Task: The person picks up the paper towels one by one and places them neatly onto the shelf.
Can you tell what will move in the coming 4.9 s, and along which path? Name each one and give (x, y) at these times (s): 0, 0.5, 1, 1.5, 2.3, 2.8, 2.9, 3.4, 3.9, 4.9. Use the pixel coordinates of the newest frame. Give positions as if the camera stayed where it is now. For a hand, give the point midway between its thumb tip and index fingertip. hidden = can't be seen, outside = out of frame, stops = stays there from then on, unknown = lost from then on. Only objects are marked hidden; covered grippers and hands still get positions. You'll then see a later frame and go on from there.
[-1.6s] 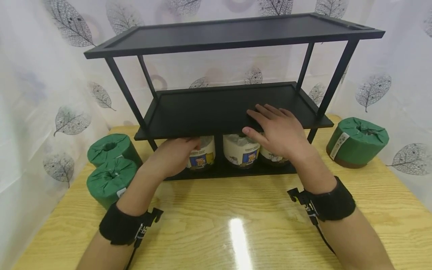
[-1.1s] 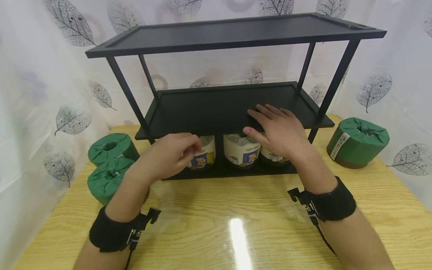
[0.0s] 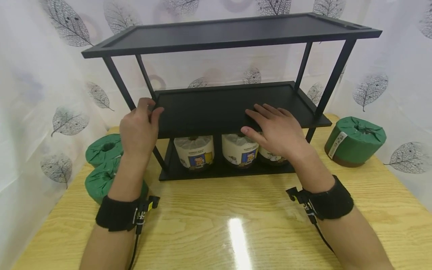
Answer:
left hand: (157, 106) (165, 116) (166, 122) stops
right hand: (246, 122) (247, 123) (274, 114) (343, 93) (369, 90) (359, 106) (357, 110) (353, 122) (342, 128) (350, 126)

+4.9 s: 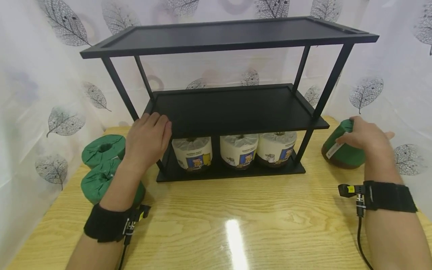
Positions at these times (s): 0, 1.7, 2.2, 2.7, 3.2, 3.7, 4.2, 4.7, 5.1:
green wrapped paper roll: (348, 144) (383, 96) (382, 96) (380, 96) (330, 110) (323, 113) (314, 112) (305, 109) (295, 106)
right hand: (347, 128) (408, 77) unknown

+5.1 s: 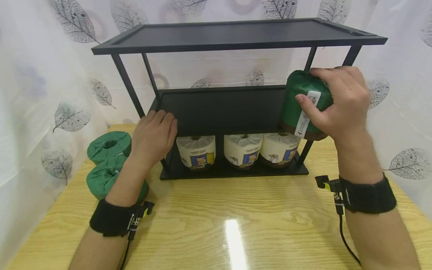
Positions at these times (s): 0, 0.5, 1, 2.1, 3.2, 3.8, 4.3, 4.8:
green wrapped paper roll: (307, 104) (298, 99) (292, 95) (287, 90) (289, 89) stops
right hand: (308, 82) (295, 78) (286, 74) (303, 78) (308, 81) (306, 81) (302, 80) (300, 81)

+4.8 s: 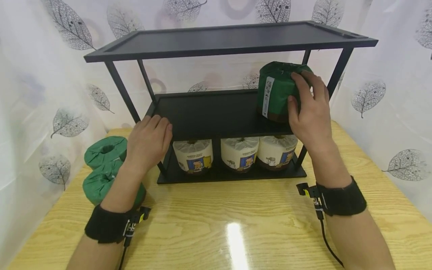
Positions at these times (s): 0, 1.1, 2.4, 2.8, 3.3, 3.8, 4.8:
right hand: (293, 84) (306, 82) (298, 84) (296, 86) (325, 80) (311, 83) (307, 84)

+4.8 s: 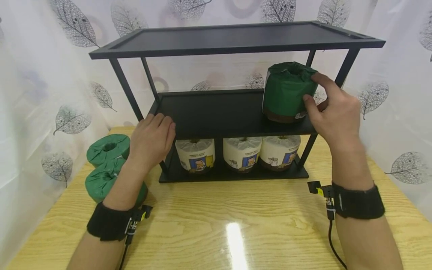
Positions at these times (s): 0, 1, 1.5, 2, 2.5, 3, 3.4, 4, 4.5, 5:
right hand: (312, 84) (304, 89) (310, 84) (308, 85) (307, 87) (309, 84) (306, 85) (305, 85) (316, 83) (314, 84)

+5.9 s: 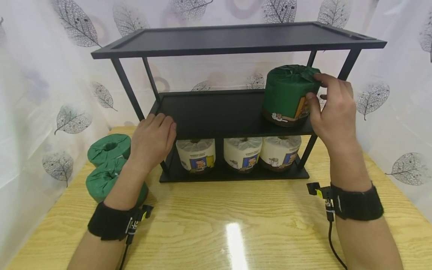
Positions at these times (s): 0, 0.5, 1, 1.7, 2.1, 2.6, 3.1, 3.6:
left hand: (171, 124) (171, 124) (171, 124) (171, 124) (171, 124) (171, 124) (172, 125) (161, 127)
right hand: (315, 81) (315, 81) (314, 82) (352, 75) (352, 74) (330, 86) (324, 97) (322, 95)

